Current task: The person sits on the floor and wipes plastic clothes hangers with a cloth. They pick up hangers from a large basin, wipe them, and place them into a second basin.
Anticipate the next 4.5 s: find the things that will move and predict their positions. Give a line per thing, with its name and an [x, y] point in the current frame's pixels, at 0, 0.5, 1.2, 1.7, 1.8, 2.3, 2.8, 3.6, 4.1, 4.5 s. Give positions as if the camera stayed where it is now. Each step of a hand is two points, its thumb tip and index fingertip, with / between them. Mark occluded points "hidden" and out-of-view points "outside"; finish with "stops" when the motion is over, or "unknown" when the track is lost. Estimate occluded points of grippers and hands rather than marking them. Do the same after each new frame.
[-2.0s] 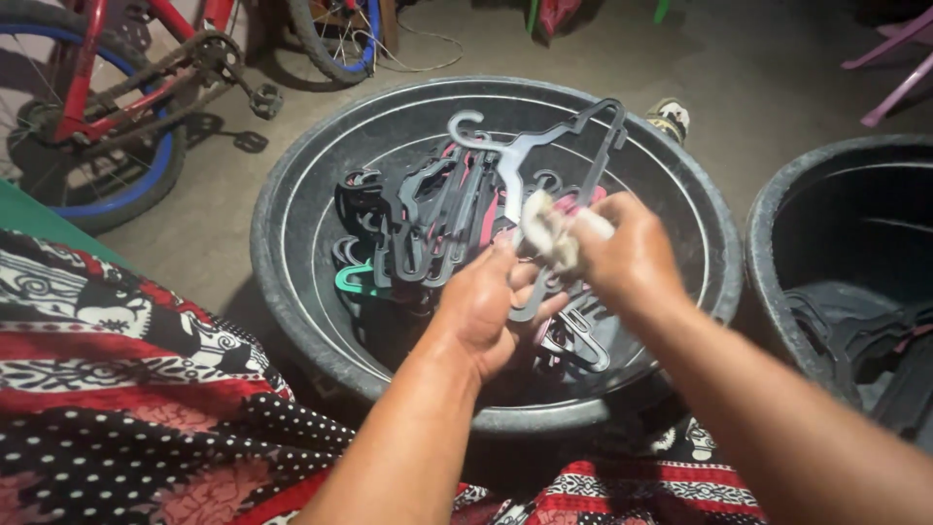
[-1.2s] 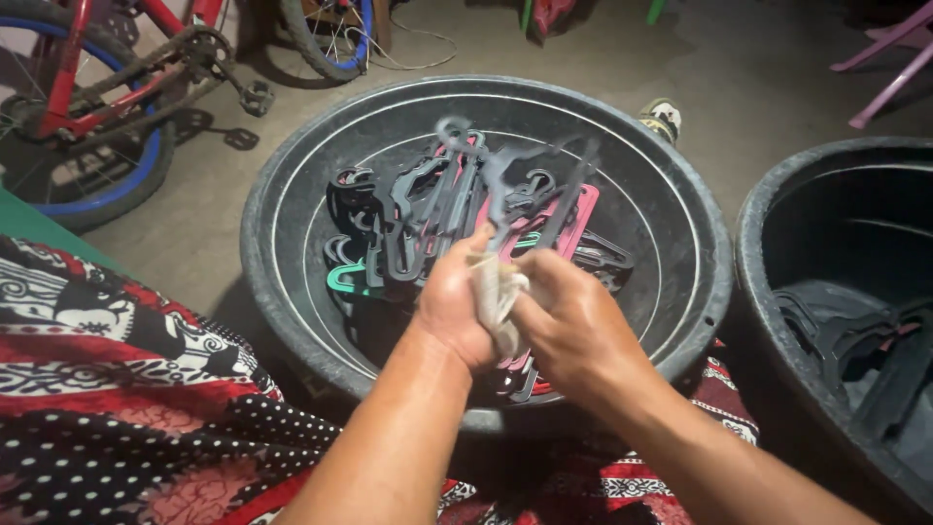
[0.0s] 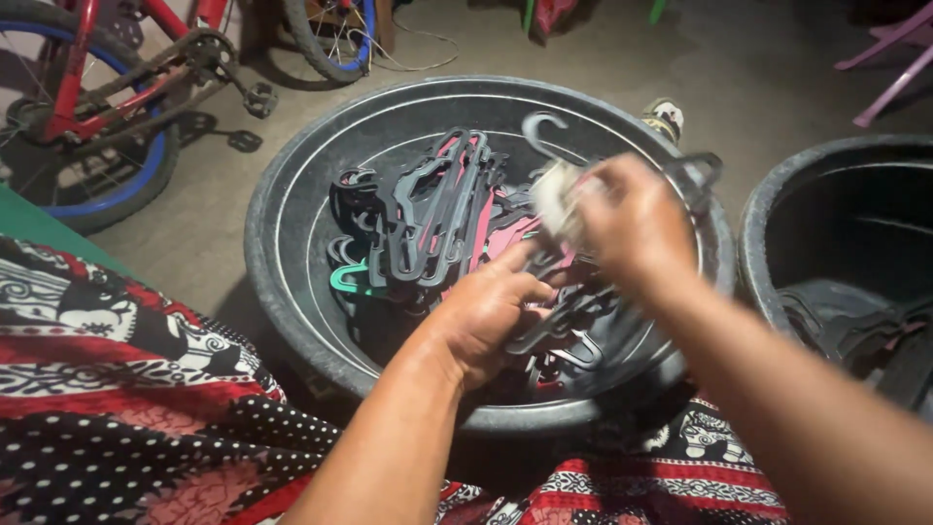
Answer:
dark gray plastic hanger: [605, 226] [562, 190] [583, 195] [593, 207] [599, 223] [592, 216] [603, 178] [513, 205] [509, 205] [491, 201]
off-white wiping cloth: [558, 201] [527, 272] [566, 245] [560, 260] [614, 220] [630, 204] [634, 193] [564, 235] [551, 249] [578, 255]
left hand: [551, 292]/[570, 237] [531, 245]/[539, 203] [518, 236]/[549, 208] [522, 244]/[544, 221] [530, 245]/[549, 222] [507, 240]/[537, 223] [448, 220]/[501, 217] [516, 239]/[533, 226] [507, 253]/[521, 228] [488, 238]/[494, 221]
right hand: [577, 195]/[584, 182] [546, 246]/[549, 239] [585, 225]/[591, 217] [576, 247]/[578, 233] [631, 216]/[637, 209] [643, 207]/[651, 201] [642, 190]/[629, 199] [585, 226]/[593, 218] [572, 245]/[581, 230] [591, 246]/[600, 234]

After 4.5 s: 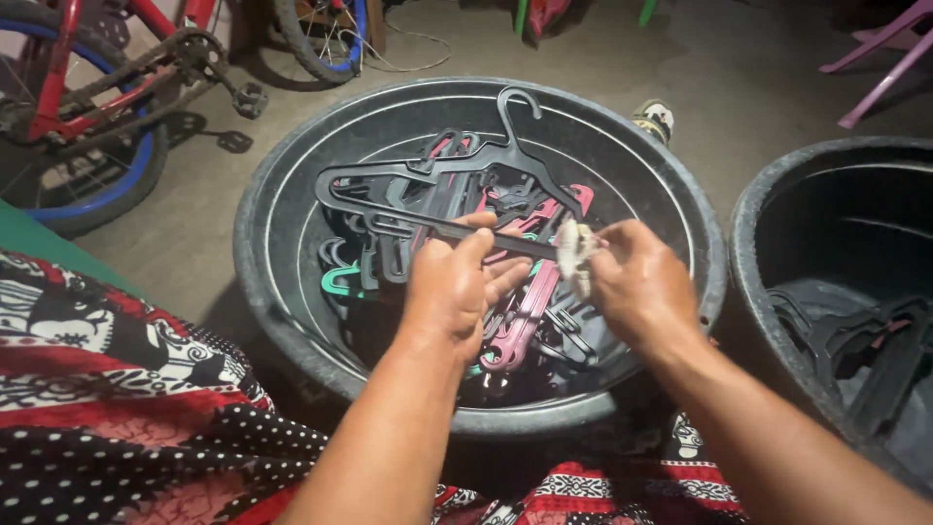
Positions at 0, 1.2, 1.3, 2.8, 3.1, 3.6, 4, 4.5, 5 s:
dark gray plastic hanger: [488, 201] [466, 181] [464, 182] [427, 136] [464, 145] [511, 166] [527, 176] [554, 189] [565, 198]
off-white wiping cloth: [576, 255] [586, 261] [583, 266] [557, 253] [534, 256] [542, 236] [531, 248] [605, 211] [600, 228]
left hand: [486, 238]/[492, 221] [457, 208]/[466, 199] [455, 198]/[470, 200] [479, 215]/[490, 195] [508, 239]/[526, 219] [512, 234]/[537, 241] [506, 219]/[534, 213] [520, 236]/[546, 230] [520, 232]/[549, 234]
right hand: [589, 246]/[598, 234] [606, 253]/[610, 254] [606, 254]/[606, 254] [580, 236]/[581, 227] [558, 231]/[558, 224] [562, 214]/[564, 208] [555, 231]/[558, 219] [613, 194]/[614, 187] [618, 213]/[616, 212]

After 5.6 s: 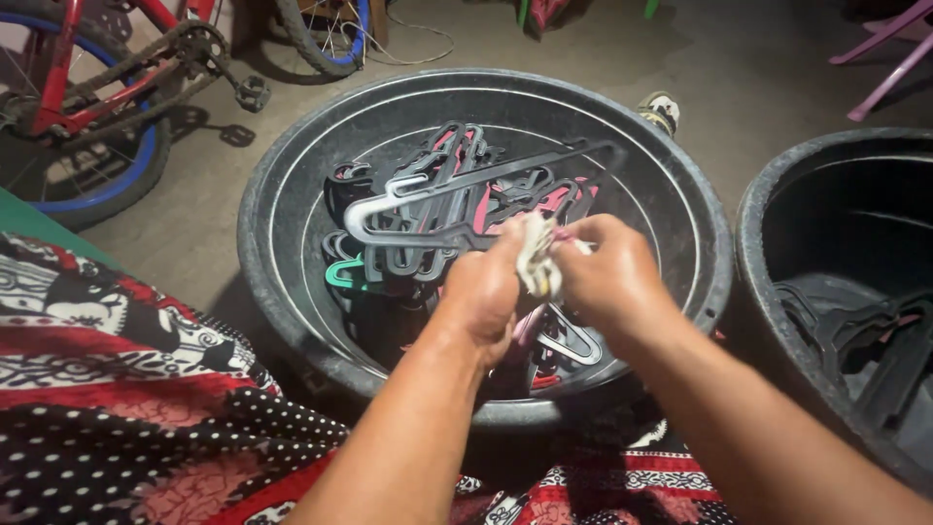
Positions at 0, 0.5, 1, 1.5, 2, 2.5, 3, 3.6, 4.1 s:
dark gray plastic hanger: [496, 201] [505, 192] [500, 208] [489, 195] [490, 196] [490, 175] [413, 125] [403, 166] [448, 179]
off-white wiping cloth: [538, 255] [545, 251] [547, 250] [547, 265] [542, 270] [535, 265] [519, 255] [590, 235] [537, 252]
left hand: [514, 218]/[550, 235] [510, 219]/[550, 221] [510, 225]/[545, 229] [487, 211]/[526, 209] [493, 211]/[532, 211] [510, 217]/[515, 226] [504, 190]/[550, 204] [476, 207]/[513, 207] [493, 209]/[541, 213]
right hand: [560, 244]/[562, 240] [584, 232]/[586, 216] [574, 240]/[575, 224] [565, 249]/[570, 228] [565, 259]/[572, 238] [557, 256]/[565, 243] [534, 253]/[532, 240] [611, 224]/[618, 212] [549, 262]/[552, 245]

